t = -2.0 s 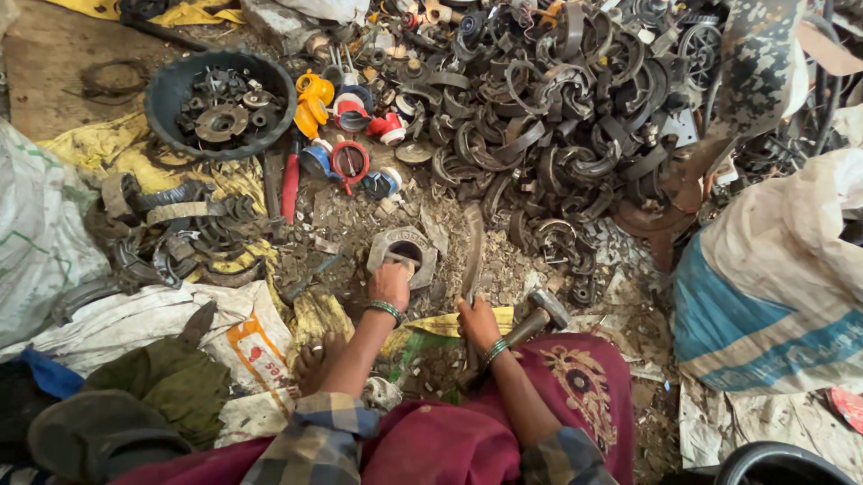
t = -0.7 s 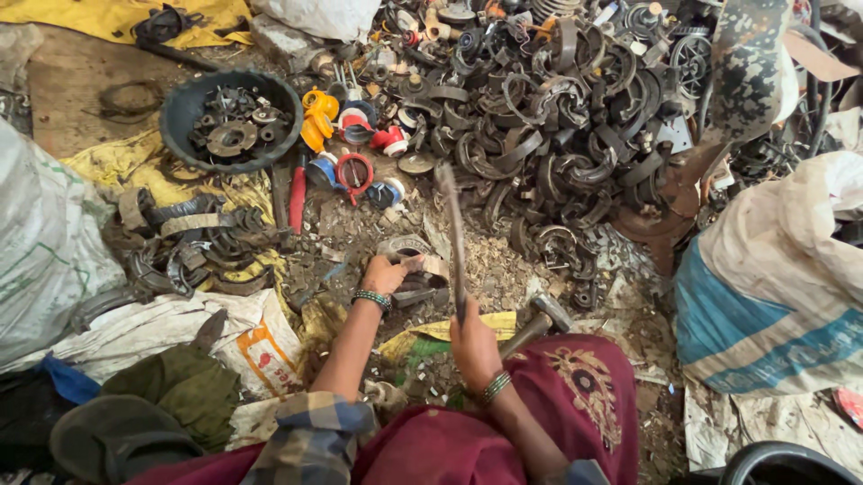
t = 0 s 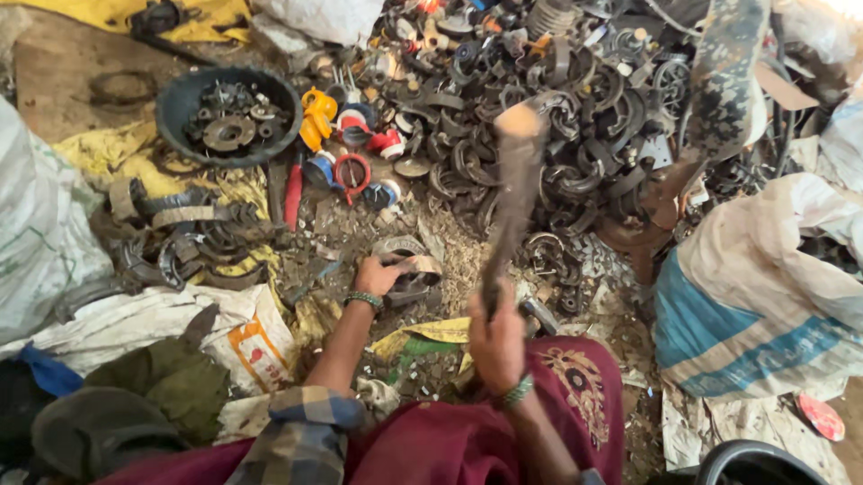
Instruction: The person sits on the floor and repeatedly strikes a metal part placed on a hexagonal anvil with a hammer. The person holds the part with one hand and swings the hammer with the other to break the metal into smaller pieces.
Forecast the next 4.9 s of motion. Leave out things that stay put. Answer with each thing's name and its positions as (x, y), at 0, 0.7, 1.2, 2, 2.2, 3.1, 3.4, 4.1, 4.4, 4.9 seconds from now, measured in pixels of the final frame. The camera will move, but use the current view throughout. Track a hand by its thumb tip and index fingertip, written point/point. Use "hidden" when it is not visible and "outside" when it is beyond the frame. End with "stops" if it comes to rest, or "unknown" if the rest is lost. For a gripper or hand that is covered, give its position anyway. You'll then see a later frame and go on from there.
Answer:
long curved metal chopping blade: (510, 222) (627, 256) (569, 227) (494, 243) (469, 249) (572, 218) (430, 268) (508, 234) (561, 239) (431, 288)
curved brake shoe with tan lining: (413, 264) (418, 274) (418, 271) (418, 273) (412, 271) (400, 261) (398, 273) (393, 272) (403, 263) (402, 274)
left hand: (413, 263)/(402, 267) (421, 268)/(409, 278) (422, 267)/(410, 271) (423, 273)/(410, 275) (418, 268)/(404, 271) (398, 261)/(390, 263) (400, 265)/(391, 270) (396, 274)/(380, 278) (399, 257)/(399, 262) (400, 263)/(386, 261)
right hand: (480, 299)/(489, 286) (506, 299)/(511, 293) (504, 293)/(509, 289) (476, 310)/(482, 308) (468, 324)/(477, 315) (492, 291)/(504, 287) (438, 333)/(448, 318) (492, 308)/(499, 300) (482, 292)/(491, 283) (436, 343)/(448, 325)

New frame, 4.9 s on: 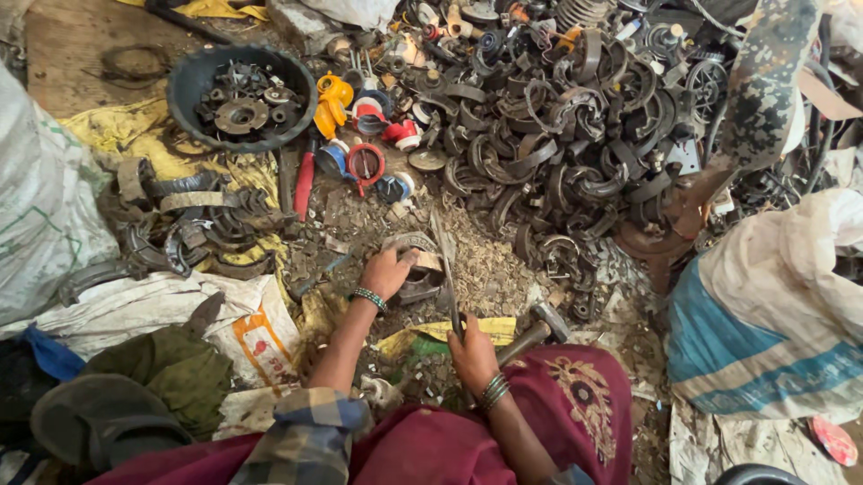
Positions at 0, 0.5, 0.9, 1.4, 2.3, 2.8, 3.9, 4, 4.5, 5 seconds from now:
long curved metal chopping blade: (448, 276) (449, 280) (446, 262) (453, 264) (452, 262) (450, 274) (433, 279) (467, 240) (451, 268) (449, 283)
curved brake shoe with tan lining: (419, 260) (420, 262) (415, 262) (420, 271) (423, 272) (418, 279) (411, 276) (414, 265) (416, 271) (414, 273)
left hand: (418, 249)/(403, 246) (409, 239)/(397, 267) (402, 241)/(390, 269) (407, 249)/(398, 275) (414, 254)/(402, 279) (413, 253)/(400, 281) (404, 249)/(392, 278) (403, 249)/(389, 278) (408, 250)/(395, 279) (402, 244)/(390, 274)

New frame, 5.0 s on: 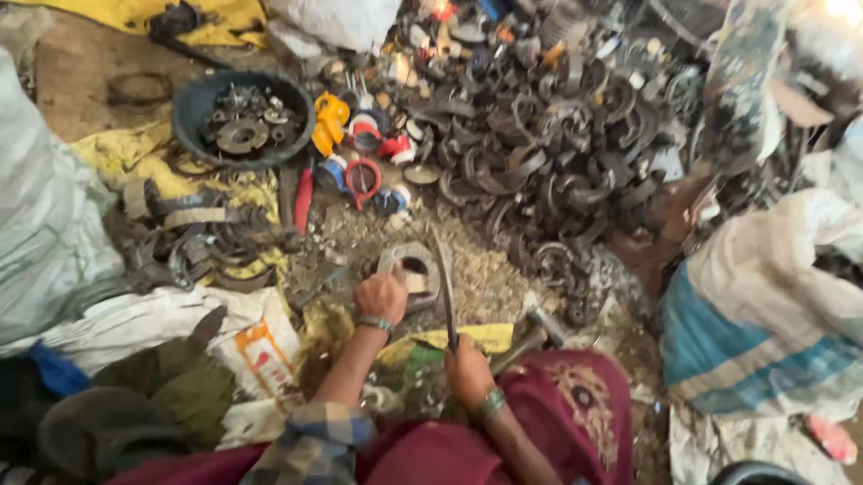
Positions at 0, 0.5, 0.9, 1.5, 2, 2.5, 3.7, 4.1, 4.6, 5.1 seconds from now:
long curved metal chopping blade: (446, 292) (436, 288) (650, 291) (599, 298) (672, 305) (569, 229) (622, 262) (484, 239) (453, 262) (450, 281)
right hand: (441, 333)/(452, 328) (441, 343)/(449, 339) (499, 303)/(500, 301) (484, 309)/(488, 303) (508, 308)/(508, 305) (496, 306)/(502, 302) (498, 305)/(501, 301) (472, 312)/(480, 311) (454, 323)/(467, 318) (446, 322)/(454, 319)

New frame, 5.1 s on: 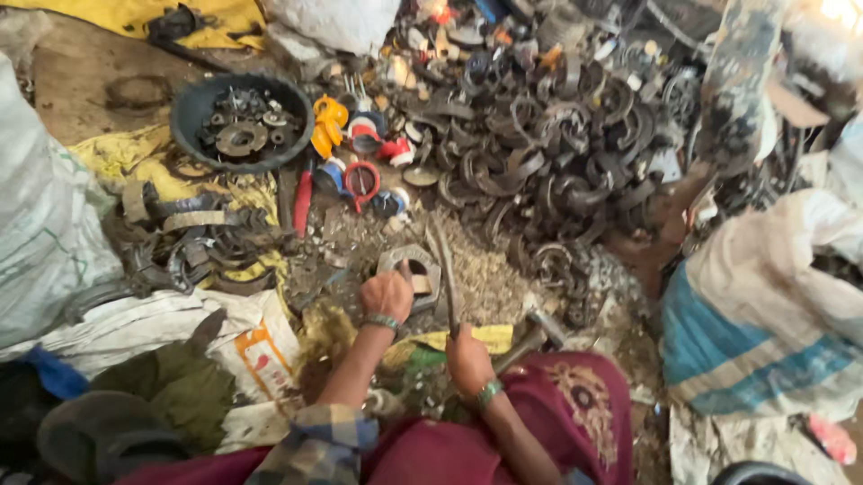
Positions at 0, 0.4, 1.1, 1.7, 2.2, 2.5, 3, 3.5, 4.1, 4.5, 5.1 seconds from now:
long curved metal chopping blade: (450, 280) (532, 238) (429, 271) (441, 276) (428, 275) (577, 229) (494, 220) (469, 249) (470, 235) (438, 288) (429, 282)
curved brake shoe with tan lining: (417, 283) (419, 277) (413, 274) (415, 280) (408, 276) (411, 277) (409, 275) (405, 274) (409, 277) (404, 274) (399, 281)
left hand: (404, 256)/(392, 284) (406, 257)/(395, 286) (403, 254)/(390, 281) (401, 253)/(389, 281) (399, 257)/(384, 290) (395, 256)/(384, 295) (399, 256)/(386, 285) (392, 260)/(383, 293) (396, 266)/(383, 292) (386, 267)/(378, 292) (379, 255)/(370, 284)
right hand: (446, 321)/(454, 318) (470, 303)/(476, 291) (428, 321)/(441, 319) (442, 318)/(451, 310) (432, 325)/(441, 317) (496, 292)/(505, 287) (469, 297)/(477, 294) (456, 314)/(465, 310) (454, 310)/(465, 306) (436, 332)/(449, 324) (430, 325)/(442, 314)

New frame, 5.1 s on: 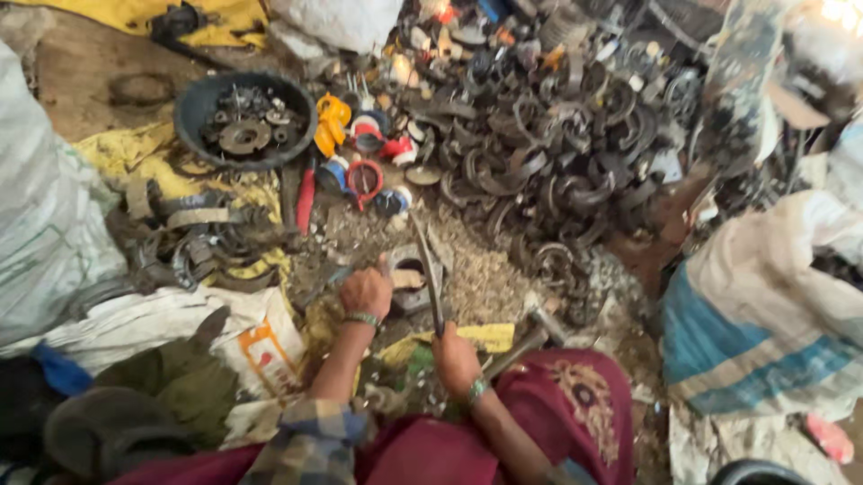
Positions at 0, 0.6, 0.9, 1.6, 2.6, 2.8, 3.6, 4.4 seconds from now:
long curved metal chopping blade: (431, 280) (443, 283) (462, 275) (470, 296) (459, 301) (467, 286) (464, 257) (470, 254)
curved brake shoe with tan lining: (402, 279) (396, 274) (392, 270) (377, 290) (421, 279) (407, 278) stops
left hand: (382, 253)/(373, 282) (372, 249)/(365, 278) (370, 254)/(362, 280) (369, 288)/(354, 303) (424, 296)/(416, 275) (408, 308)/(412, 295) (417, 297)/(416, 295) (417, 303)/(416, 306)
right hand: (431, 323)/(444, 312) (440, 331)/(453, 329) (451, 319)/(456, 326) (454, 318)/(459, 328) (450, 328)/(453, 334) (454, 319)/(465, 317) (457, 312)/(467, 308) (462, 309)/(473, 301)

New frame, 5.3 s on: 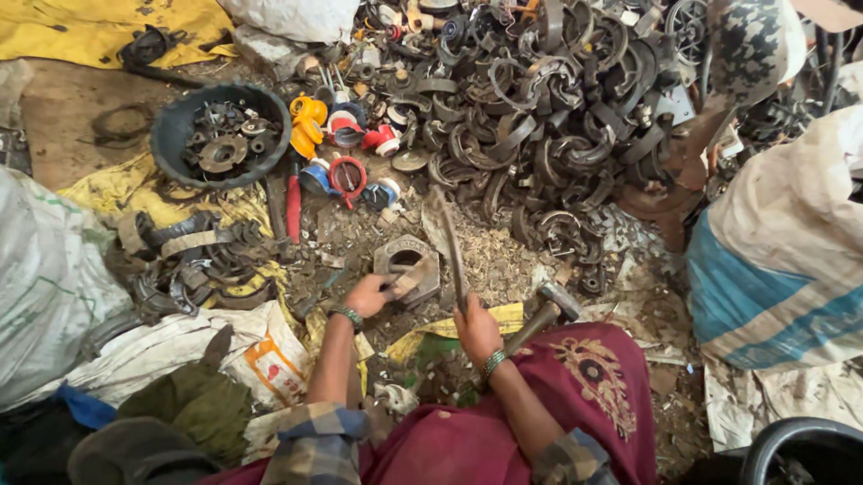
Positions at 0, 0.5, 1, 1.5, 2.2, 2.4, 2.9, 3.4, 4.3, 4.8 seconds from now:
long curved metal chopping blade: (456, 263) (421, 276) (446, 267) (442, 269) (588, 246) (445, 286) (440, 290) (567, 243) (660, 305) (649, 260)
left hand: (400, 291)/(402, 281) (387, 277)/(385, 276) (401, 279)/(403, 261) (401, 268)/(400, 251) (399, 267)/(393, 281) (393, 275)/(391, 277) (390, 286)/(391, 287) (402, 286)/(398, 279) (400, 273)/(396, 280) (400, 276)/(400, 275)
right hand: (456, 310)/(468, 303) (447, 330)/(455, 322) (449, 314)/(461, 309) (452, 316)/(463, 308) (481, 281)/(481, 279) (447, 324)/(456, 317) (454, 321)/(460, 315) (475, 291)/(483, 283) (490, 284)/(494, 276) (506, 285)/(507, 285)

